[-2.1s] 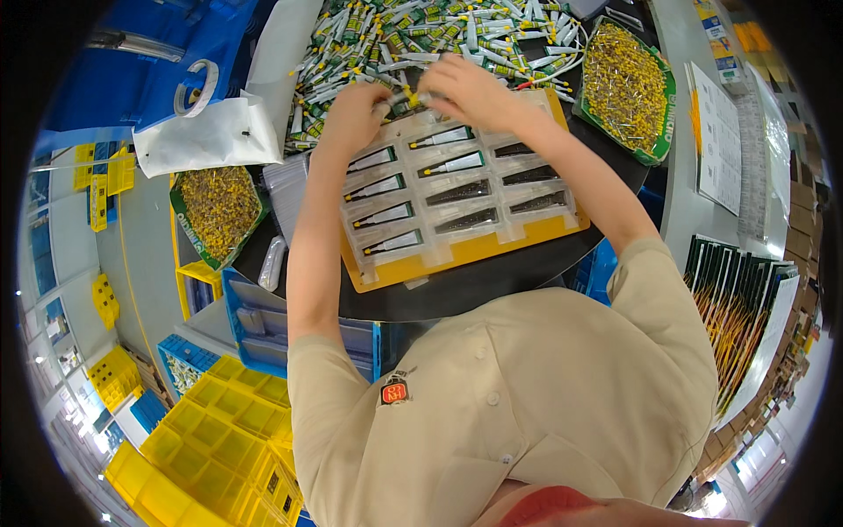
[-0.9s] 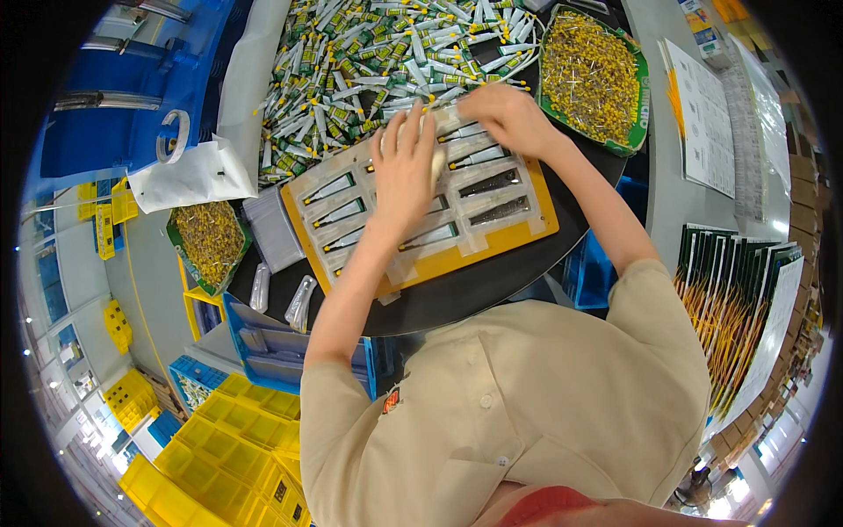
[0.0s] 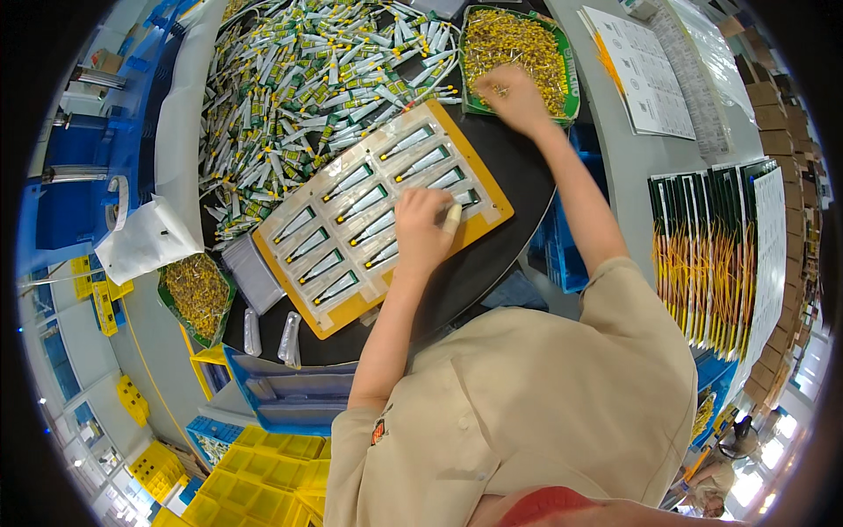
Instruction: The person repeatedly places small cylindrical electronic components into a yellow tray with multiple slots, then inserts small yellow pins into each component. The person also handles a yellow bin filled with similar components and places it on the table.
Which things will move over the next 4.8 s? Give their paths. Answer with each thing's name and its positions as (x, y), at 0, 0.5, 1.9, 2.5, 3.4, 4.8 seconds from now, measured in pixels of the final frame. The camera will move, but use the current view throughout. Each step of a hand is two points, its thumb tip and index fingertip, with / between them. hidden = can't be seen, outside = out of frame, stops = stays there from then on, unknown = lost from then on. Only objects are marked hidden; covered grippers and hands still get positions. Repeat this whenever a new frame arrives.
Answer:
left hand: (453, 205)/(447, 198) (409, 160)/(413, 149) (536, 75)/(536, 66) (367, 158)/(367, 141) (333, 269)/(332, 261) (374, 240)/(373, 230)
right hand: (480, 92)/(482, 88) (512, 61)/(513, 42) (552, 65)/(548, 60) (522, 85)/(525, 79) (341, 264)/(332, 257) (442, 181)/(432, 169)

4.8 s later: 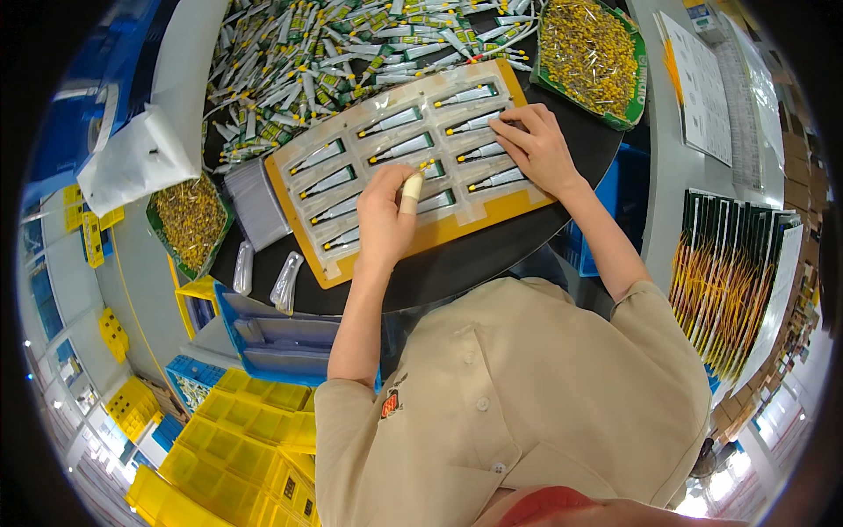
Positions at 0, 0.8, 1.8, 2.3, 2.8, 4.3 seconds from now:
left hand: (414, 185)/(415, 174) (337, 200)/(339, 192) (343, 213)/(346, 195) (357, 238)/(360, 214) (338, 240)/(334, 214) (207, 215)/(171, 211)
right hand: (499, 137)/(492, 122) (415, 142)/(412, 136) (442, 172)/(438, 167) (404, 190)/(396, 183) (413, 121)/(415, 113) (700, 99)/(699, 87)

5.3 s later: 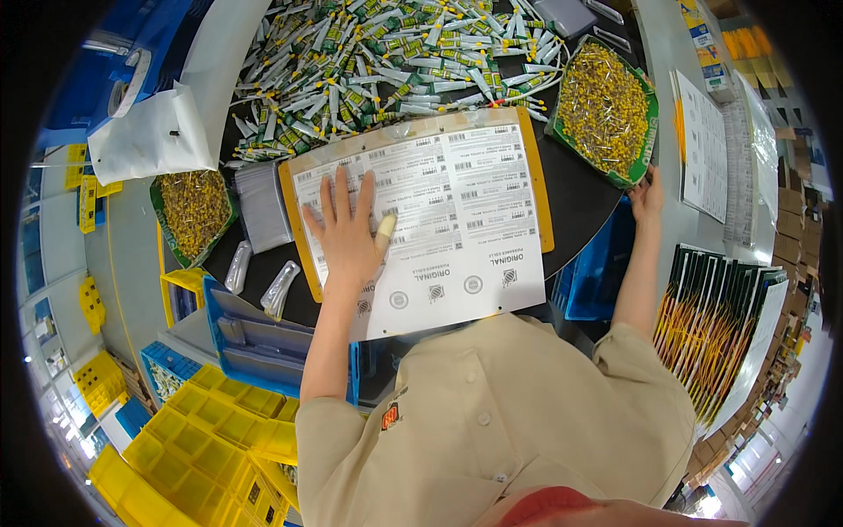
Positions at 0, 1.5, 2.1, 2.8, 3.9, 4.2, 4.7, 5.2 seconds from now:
printed backing card: (424, 227) (450, 221) (450, 221) (765, 311) hidden hidden hidden hidden
stack of clear plastic blisters: hidden hidden hidden hidden (350, 253) (358, 246) (371, 283) (384, 295)
left hand: (385, 212)/(367, 173) (252, 298)/(261, 284) (347, 331)/(353, 325) (275, 239)/(266, 231) (351, 234)/(350, 231) (352, 230)/(353, 240) (361, 256)/(365, 267) (368, 281)/(374, 279)
right hand: (650, 165)/(639, 156) (318, 93)/(307, 65) (382, 154)/(379, 116) (775, 406)/(776, 394) (367, 234)/(368, 221) (361, 195)/(357, 185) (375, 261)/(366, 245) (375, 245)/(367, 239)

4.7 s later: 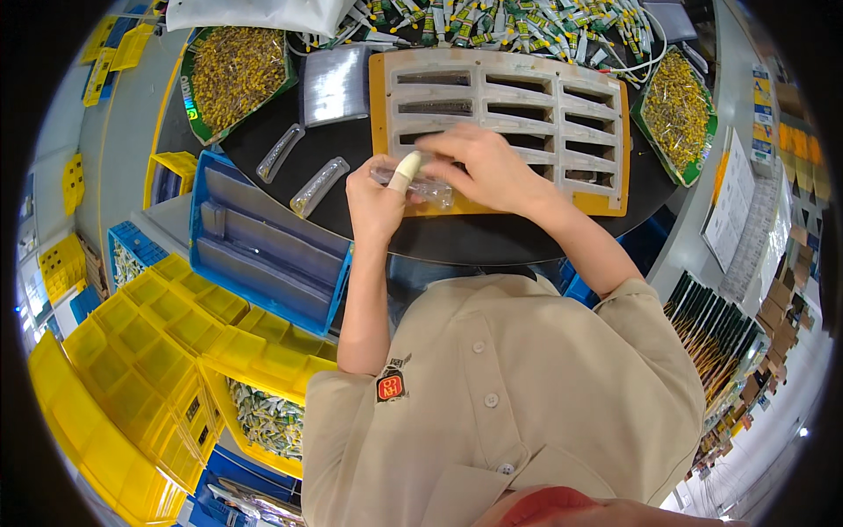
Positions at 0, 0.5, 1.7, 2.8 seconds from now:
stack of clear plastic blisters: (415, 188) (420, 207) (486, 164) (492, 179)
left hand: (413, 157)/(410, 171) (411, 186)/(414, 187) (498, 141)/(492, 152) (488, 169)/(488, 160)
right hand: (431, 166)/(426, 146) (432, 151)/(430, 140) (512, 130)/(510, 118) (523, 180)/(519, 160)

